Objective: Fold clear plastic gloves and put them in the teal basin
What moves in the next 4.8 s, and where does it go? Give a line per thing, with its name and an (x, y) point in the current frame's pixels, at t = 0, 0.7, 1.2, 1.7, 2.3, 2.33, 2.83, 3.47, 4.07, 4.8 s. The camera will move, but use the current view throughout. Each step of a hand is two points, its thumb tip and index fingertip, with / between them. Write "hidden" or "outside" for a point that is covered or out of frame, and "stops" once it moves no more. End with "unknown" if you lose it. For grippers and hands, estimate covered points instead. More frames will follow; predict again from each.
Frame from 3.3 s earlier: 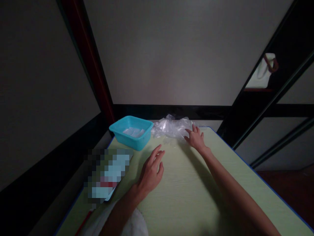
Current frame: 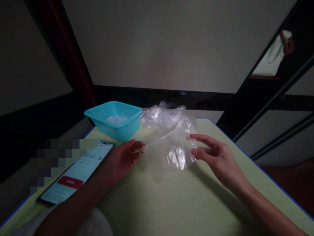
clear plastic glove: (169, 149) (166, 168) (161, 167) (175, 183) (178, 193) (178, 193) (171, 188) (168, 189) (165, 196) (168, 188)
right hand: (191, 149)/(189, 138) (184, 187)/(179, 182) (167, 194)/(162, 162) (176, 171)/(177, 176) (173, 171)/(167, 164) (174, 169)/(168, 162) (184, 157)/(180, 151) (181, 162)/(179, 152) (177, 170)/(175, 156) (187, 155)/(179, 158)

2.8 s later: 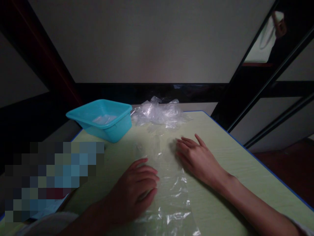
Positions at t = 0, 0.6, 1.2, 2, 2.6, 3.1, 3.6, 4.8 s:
clear plastic glove: (166, 187) (163, 188) (159, 197) (159, 189) (168, 169) (162, 183) (154, 166) (161, 156)
left hand: (152, 185)/(159, 190) (148, 177)/(150, 157) (147, 171)/(151, 169) unknown
right hand: (178, 153)/(174, 147) (176, 159)/(173, 148) (171, 168)/(168, 154) (179, 152)/(171, 156) (183, 147)/(181, 153) (174, 154)/(177, 165) (181, 149)/(182, 164) (202, 141)/(195, 154)

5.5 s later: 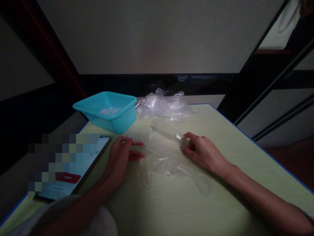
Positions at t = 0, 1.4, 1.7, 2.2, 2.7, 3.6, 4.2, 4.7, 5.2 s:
clear plastic glove: (166, 161) (165, 173) (170, 175) (173, 178) (174, 177) (168, 180) (170, 179) (169, 178) (174, 171)
left hand: (135, 139)/(132, 142) (124, 133)/(123, 133) (161, 163)/(169, 159) (166, 188)/(171, 162) (166, 188)/(171, 163) (163, 165)/(161, 147) (159, 167)/(160, 148) (159, 167)/(160, 147) (154, 159)/(151, 140)
right hand: (183, 148)/(181, 142) (174, 161)/(169, 153) (171, 162)/(166, 146) (169, 161)/(163, 146) (165, 163)/(164, 140) (163, 166)/(161, 142) (167, 163)/(162, 142) (168, 159)/(166, 138) (175, 153)/(174, 133)

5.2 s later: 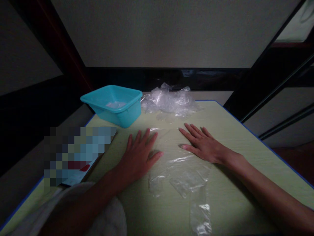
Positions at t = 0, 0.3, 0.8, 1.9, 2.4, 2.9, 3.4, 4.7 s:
clear plastic glove: (178, 165) (181, 160) (181, 166) (183, 155) (182, 152) (182, 151) (185, 157) (182, 157)
left hand: (158, 153)/(156, 135) (152, 146)/(151, 133) (162, 152)/(166, 140) (160, 152)/(163, 140) (149, 150)/(159, 141) (142, 144)/(152, 138) (160, 163)/(173, 153) (173, 163)/(177, 144)
right hand: (179, 148)/(179, 129) (185, 145)/(185, 127) (170, 167)/(166, 137) (185, 143)/(186, 126) (185, 142)/(186, 126) (185, 141)/(186, 125) (176, 149)/(173, 133) (174, 151)/(171, 134)

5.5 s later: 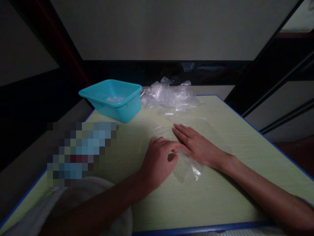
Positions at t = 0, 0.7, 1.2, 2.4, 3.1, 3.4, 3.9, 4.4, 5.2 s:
left hand: (172, 153)/(182, 149) (177, 152)/(175, 165) (171, 151)/(173, 158) (177, 160)/(176, 164) (171, 156)/(182, 155) (166, 158)/(179, 150) (171, 163)/(175, 158) (167, 155)/(163, 159) (172, 158)/(168, 137)
right hand: (174, 146)/(172, 130) (172, 148)/(169, 131) (174, 144)/(173, 128) (174, 145)/(172, 129) (174, 145)/(173, 129) (174, 145)/(172, 129) (174, 145)/(173, 128) (177, 140)/(178, 125) (174, 145)/(174, 127)

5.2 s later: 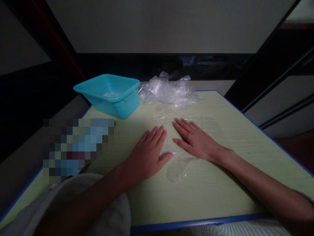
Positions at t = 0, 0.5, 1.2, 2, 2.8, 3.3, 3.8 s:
clear plastic glove: (177, 144) (176, 142) (177, 139) (179, 138) (182, 136) (182, 138) (179, 166)
left hand: (171, 154)/(167, 133) (184, 188)/(191, 165) (184, 194)/(189, 168) (182, 218)/(196, 173) (183, 210)/(197, 175) (181, 194)/(198, 183) (163, 152)/(173, 137)
right hand: (173, 141)/(173, 123) (173, 141)/(173, 123) (172, 141)/(172, 122) (173, 140)/(171, 123) (184, 138)/(182, 120) (184, 139)/(182, 120) (177, 165)/(168, 136)

